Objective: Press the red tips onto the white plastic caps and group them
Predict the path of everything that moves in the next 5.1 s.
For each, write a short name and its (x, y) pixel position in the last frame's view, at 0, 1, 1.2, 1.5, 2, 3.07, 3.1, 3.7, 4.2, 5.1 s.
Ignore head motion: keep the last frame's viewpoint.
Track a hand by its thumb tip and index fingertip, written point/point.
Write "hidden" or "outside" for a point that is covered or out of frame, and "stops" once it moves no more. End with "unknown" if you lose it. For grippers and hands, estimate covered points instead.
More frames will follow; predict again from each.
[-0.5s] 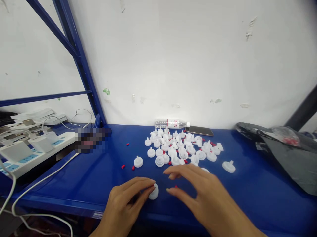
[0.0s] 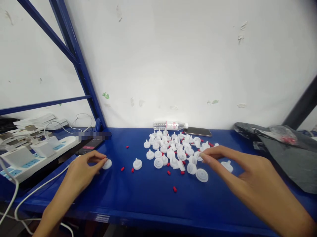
white plastic cap: (107, 164) (114, 149) stops
white plastic cap: (137, 164) (152, 163) (171, 177) (181, 163) (179, 165) (171, 191) (171, 191) (172, 190) (110, 163) (112, 162)
small red tip: (105, 159) (113, 145) stops
small red tip: (122, 169) (122, 169) (122, 169) (122, 169) (122, 167) hidden hidden (166, 181) (140, 170) (110, 157)
left hand: (109, 158)/(105, 159) (150, 160)/(150, 161) (164, 174)/(164, 170) (123, 169)/(122, 166) (120, 165)/(124, 167) (163, 181)/(160, 182) (163, 181)/(161, 183) (166, 187)/(165, 181) (108, 157)/(110, 157) (114, 156)/(114, 152)
right hand: (203, 158)/(201, 160) (172, 177)/(170, 154) (165, 183)/(159, 170) (176, 167)/(174, 158) (173, 171)/(172, 161) (162, 207)/(166, 194) (162, 206)/(166, 193) (161, 211)/(160, 189) (203, 145)/(176, 155) (186, 153)/(175, 150)

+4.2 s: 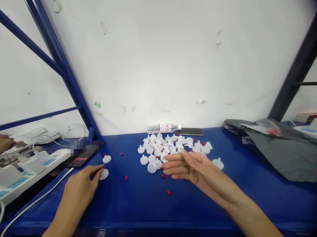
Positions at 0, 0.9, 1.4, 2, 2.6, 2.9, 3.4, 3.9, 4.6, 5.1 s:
white plastic cap: (144, 160) (144, 160) (144, 160) (156, 162) (171, 165) (172, 165) (173, 162) (171, 162) (124, 152) (120, 160)
small red tip: (129, 178) (101, 167) stops
small red tip: (121, 154) (121, 154) (121, 154) hidden hidden hidden (163, 154) (166, 156) (122, 148) (118, 156)
left hand: (102, 168)/(104, 167) (107, 166)/(107, 161) (140, 162)/(142, 153) (154, 161)/(154, 163) (121, 153)/(123, 153) (122, 153)/(126, 156) (161, 156)/(161, 153) (167, 155)/(168, 151) (123, 147)/(125, 146) (116, 157)/(120, 154)
right hand: (187, 147)/(164, 159) (174, 156)/(165, 154) (172, 159)/(163, 160) (165, 171)/(162, 148) (165, 169)/(162, 160) (166, 170)/(163, 160) (167, 167)/(166, 150) (169, 167)/(167, 151) (172, 161)/(169, 147) (173, 162)/(167, 158)

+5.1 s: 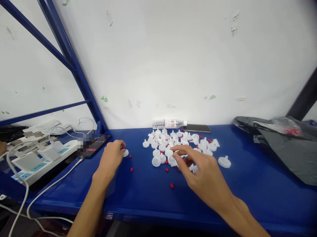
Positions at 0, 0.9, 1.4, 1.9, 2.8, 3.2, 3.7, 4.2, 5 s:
white plastic cap: (156, 161) (156, 161) (156, 161) (164, 158) (187, 149) (185, 150) (160, 146) (128, 155) hidden
small red tip: (130, 156) hidden hidden hidden hidden hidden (157, 140) (125, 150) hidden
left hand: (121, 149)/(125, 147) (121, 154)/(122, 155) (153, 151)/(154, 153) (163, 161)/(163, 163) (182, 156)/(180, 155) (182, 151)/(179, 150) (158, 141)/(158, 140) (128, 151)/(128, 151) (129, 166)/(133, 168)
right hand: (177, 156)/(171, 153) (177, 158)/(170, 156) (176, 159)/(169, 155) (167, 168)/(165, 150) (184, 146)/(183, 151) (185, 147)/(181, 154) (184, 153)/(176, 162) (182, 153)/(172, 152) (180, 154)/(174, 151)

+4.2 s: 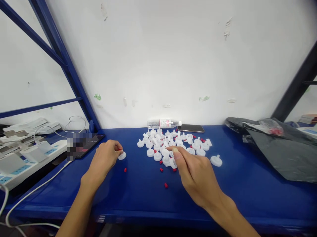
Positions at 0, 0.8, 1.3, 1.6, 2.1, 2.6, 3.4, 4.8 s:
white plastic cap: hidden hidden (173, 162) (173, 161) (170, 151) (173, 150) (120, 163) (121, 161)
small red tip: (125, 170) hidden hidden (148, 150) (157, 151) (164, 149) (118, 157) (119, 156)
left hand: (121, 152)/(122, 152) (123, 167)/(127, 169) (140, 152)/(141, 154) (149, 150)/(147, 152) (156, 150)/(156, 150) (165, 147)/(164, 145) (115, 157)/(118, 159) (161, 167)/(162, 164)
right hand: (176, 153)/(167, 152) (174, 154)/(168, 151) (175, 163)/(175, 161) (174, 163)/(175, 161) (169, 155)/(171, 151) (171, 153)/(172, 147) (185, 147)/(182, 150) (183, 149)/(182, 142)

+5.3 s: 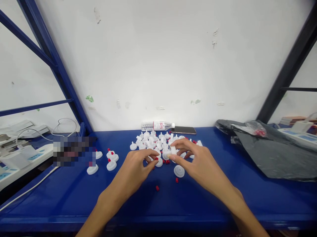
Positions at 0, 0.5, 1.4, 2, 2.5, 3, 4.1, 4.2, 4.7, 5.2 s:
white plastic cap: (172, 152) (169, 156) (132, 160) (120, 165) stops
white plastic cap: (179, 171) (179, 171) (179, 171) (183, 170) (182, 166) (173, 167) (128, 176) (123, 175) (111, 175) (97, 175)
small red tip: (157, 159) (158, 156) hidden hidden (117, 160) stops
small red tip: (157, 188) (157, 188) (157, 188) (157, 188) (157, 188) (163, 165) hidden hidden hidden (94, 170)
left hand: (156, 159)/(160, 158) (159, 157)/(162, 155) (125, 158)/(129, 162) (115, 160)/(118, 158) (151, 191)/(158, 182) (166, 165)/(163, 169) (127, 167)/(128, 173) (118, 169)/(121, 172) (135, 162)/(133, 162) (150, 167)/(152, 170)
right hand: (171, 154)/(171, 147) (166, 161)/(167, 153) (175, 147)/(171, 148) (180, 170)/(181, 172) (183, 169)/(178, 156) (175, 173)/(172, 164) (176, 152)/(172, 150) (178, 151)/(175, 153) (177, 163)/(173, 158) (176, 156)/(173, 151)

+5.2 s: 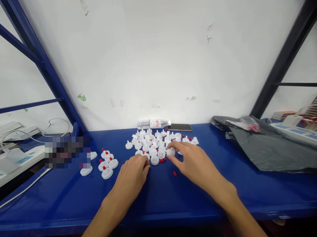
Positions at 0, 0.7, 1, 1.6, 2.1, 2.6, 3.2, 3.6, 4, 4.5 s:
white plastic cap: (170, 152) (159, 156) (159, 157) (110, 175) (102, 170) (100, 170) (100, 170) (100, 170) (100, 170) hidden
white plastic cap: hidden hidden hidden hidden (180, 151) (183, 153) (167, 152) (166, 155) (157, 165) (148, 175)
small red tip: (149, 162) (150, 154) (154, 156) hidden hidden (97, 165) (97, 165) (97, 165) (97, 165) hidden
small red tip: (175, 174) (175, 174) (175, 174) (175, 174) (175, 174) (175, 174) (154, 154) (159, 156) (153, 162) (147, 169)
left hand: (145, 166)/(148, 168) (153, 152)/(152, 153) (157, 156)/(156, 156) (104, 171)/(108, 173) (99, 165)/(103, 165) (172, 176)/(176, 164) (155, 155)/(156, 156) (160, 155)/(160, 155) (153, 162)/(156, 166) (137, 156)/(134, 156)
right hand: (171, 153)/(168, 149) (162, 161)/(158, 151) (163, 163)/(158, 152) (170, 150)/(163, 147) (180, 155)/(175, 146) (183, 155)/(181, 150) (169, 154)/(167, 149) (167, 157)/(164, 152) (166, 159)/(164, 152) (170, 152)/(165, 154)

